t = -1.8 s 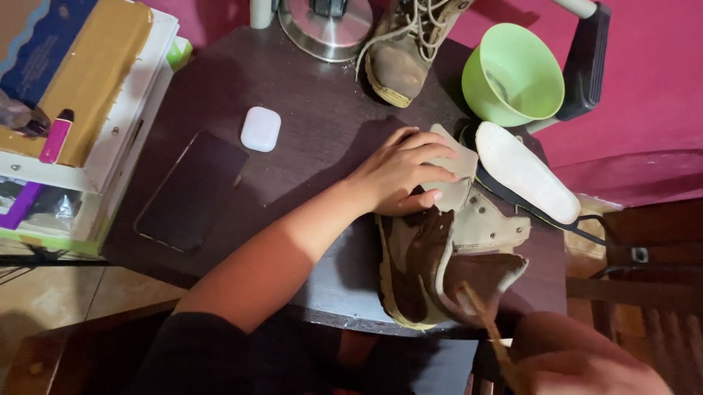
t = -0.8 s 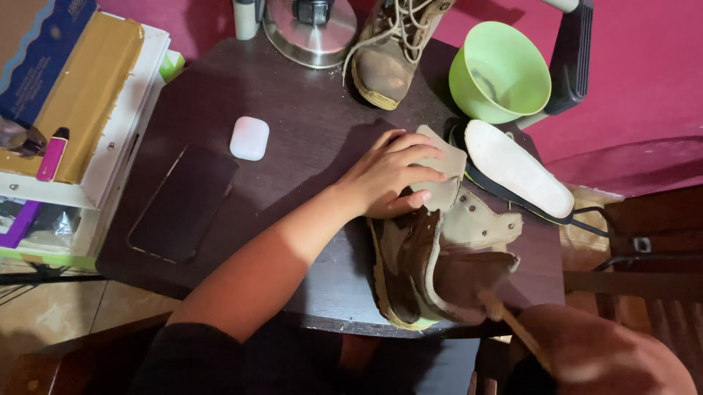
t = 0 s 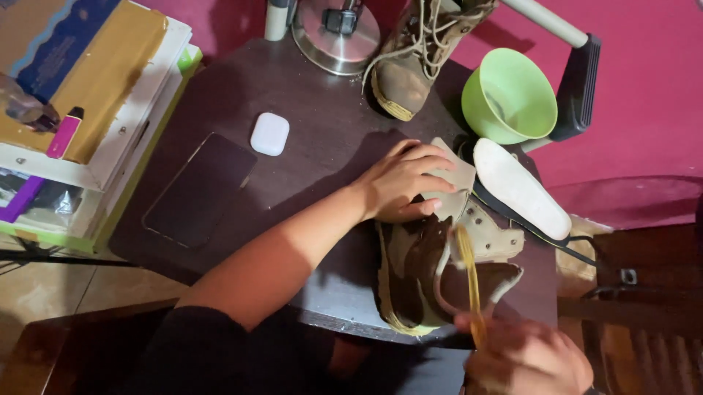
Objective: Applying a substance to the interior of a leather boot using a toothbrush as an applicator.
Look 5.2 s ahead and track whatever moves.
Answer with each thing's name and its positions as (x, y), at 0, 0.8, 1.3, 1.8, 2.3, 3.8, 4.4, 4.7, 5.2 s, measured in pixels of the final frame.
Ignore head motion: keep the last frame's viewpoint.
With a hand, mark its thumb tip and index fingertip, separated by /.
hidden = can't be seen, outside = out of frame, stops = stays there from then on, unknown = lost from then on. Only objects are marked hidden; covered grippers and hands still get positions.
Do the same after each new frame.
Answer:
yellow toothbrush: (475, 302) (529, 318) (523, 222) (492, 245) (510, 260) (517, 237) (521, 257) (498, 251) (517, 234)
right hand: (480, 370)/(469, 359) (590, 304)/(591, 303) (590, 197)/(561, 214) (513, 215)/(518, 222) (524, 219)/(522, 233) (567, 212)/(546, 229) (554, 214)/(542, 238) (529, 209)/(520, 232) (563, 207)/(551, 212)

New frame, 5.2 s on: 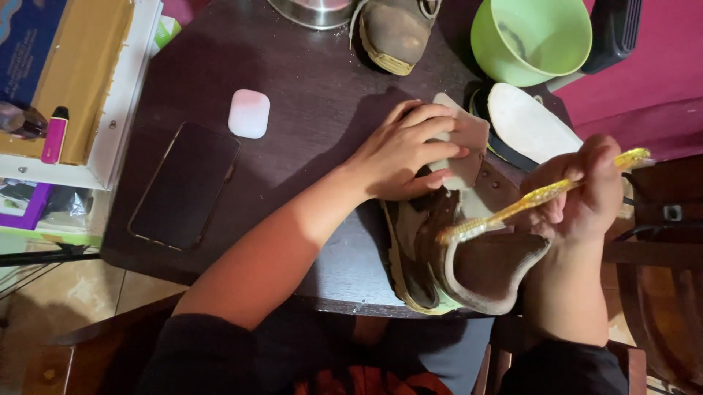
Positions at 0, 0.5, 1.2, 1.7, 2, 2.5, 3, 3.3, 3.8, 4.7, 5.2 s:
yellow toothbrush: (540, 196) (544, 190) (541, 193) (514, 232) (512, 218) (581, 231) (551, 226) (554, 199) (543, 235) (564, 226) (607, 207)
left hand: (450, 173)/(465, 153) (451, 174)/(464, 153) (450, 171)/(464, 151) (452, 176)/(462, 154) (451, 175)/(462, 155) (455, 179)/(464, 154) (455, 180)/(469, 161) (453, 180)/(468, 159) (454, 181)/(467, 160) stops
right hand: (599, 158)/(583, 168) (615, 155)/(589, 173) (592, 152)/(576, 183) (527, 164)/(525, 191) (545, 160)/(532, 188) (627, 181)/(602, 212) (598, 173)/(572, 203) (634, 175)/(604, 178) (603, 183)/(577, 208) (599, 191)/(598, 212) (642, 160)/(622, 192)

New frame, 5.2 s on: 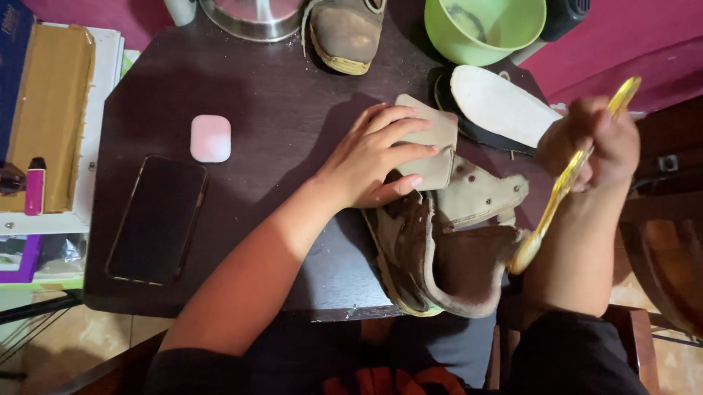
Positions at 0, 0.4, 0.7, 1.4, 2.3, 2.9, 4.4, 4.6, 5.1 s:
yellow toothbrush: (570, 176) (547, 211) (539, 200) (533, 144) (512, 165) (538, 110) (497, 108) (497, 109) (510, 91)
unlaced brown leather boot: (428, 226) (430, 227) (432, 229) (434, 227) (431, 221) (447, 216) (444, 220) stops
left hand: (420, 178)/(437, 151) (419, 179)/(436, 151) (420, 181)/(436, 153) (423, 179)/(437, 152) (415, 149)/(403, 94) (402, 213)/(430, 193) (413, 206)/(435, 196) (412, 210)/(435, 197) (408, 217)/(430, 200)
right hand: (594, 124)/(582, 158) (577, 159)/(571, 180) (570, 144)/(561, 166) (544, 105)/(554, 134) (499, 184)/(507, 180) (529, 109)/(530, 85) (494, 93)/(503, 86) (503, 86)/(512, 83) (512, 70)/(517, 70)

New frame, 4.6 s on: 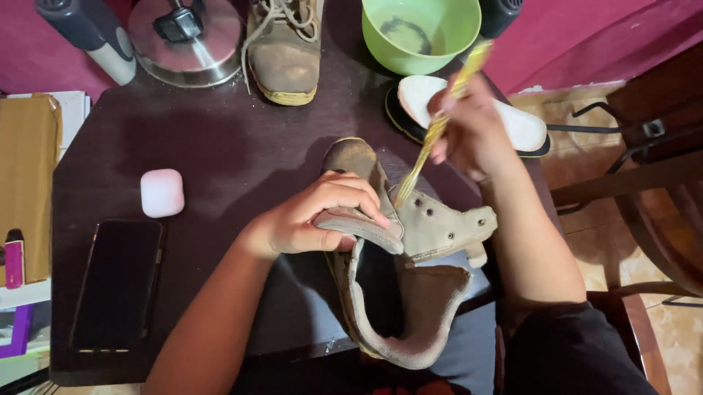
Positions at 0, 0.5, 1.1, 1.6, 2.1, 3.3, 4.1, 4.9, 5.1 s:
yellow toothbrush: (440, 124) (453, 102) (424, 119) (433, 130) (433, 127) (449, 117) (470, 146) (428, 173) (471, 150)
left hand: (357, 248)/(384, 228) (350, 259)/(379, 232) (344, 262)/(380, 229) (344, 254)/(384, 227) (351, 255)/(385, 226) (360, 224)/(373, 208) (359, 175)/(344, 149) stops
right hand: (440, 102)/(450, 96) (450, 83)/(456, 81) (428, 99)/(431, 95) (433, 114)/(439, 104) (430, 110)/(438, 103) (441, 105)/(449, 98) (459, 145)/(465, 142) (422, 184)/(424, 174) (455, 147)/(467, 150)

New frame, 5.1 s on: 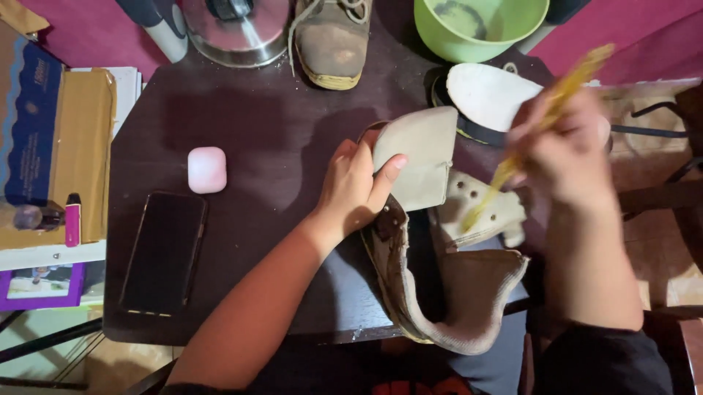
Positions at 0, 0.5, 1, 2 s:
yellow toothbrush: (527, 140) (483, 177) (550, 146) (542, 148)
right hand: (510, 136)/(524, 141) (479, 170)/(492, 176) (517, 147)/(537, 154) (518, 137)/(537, 151)

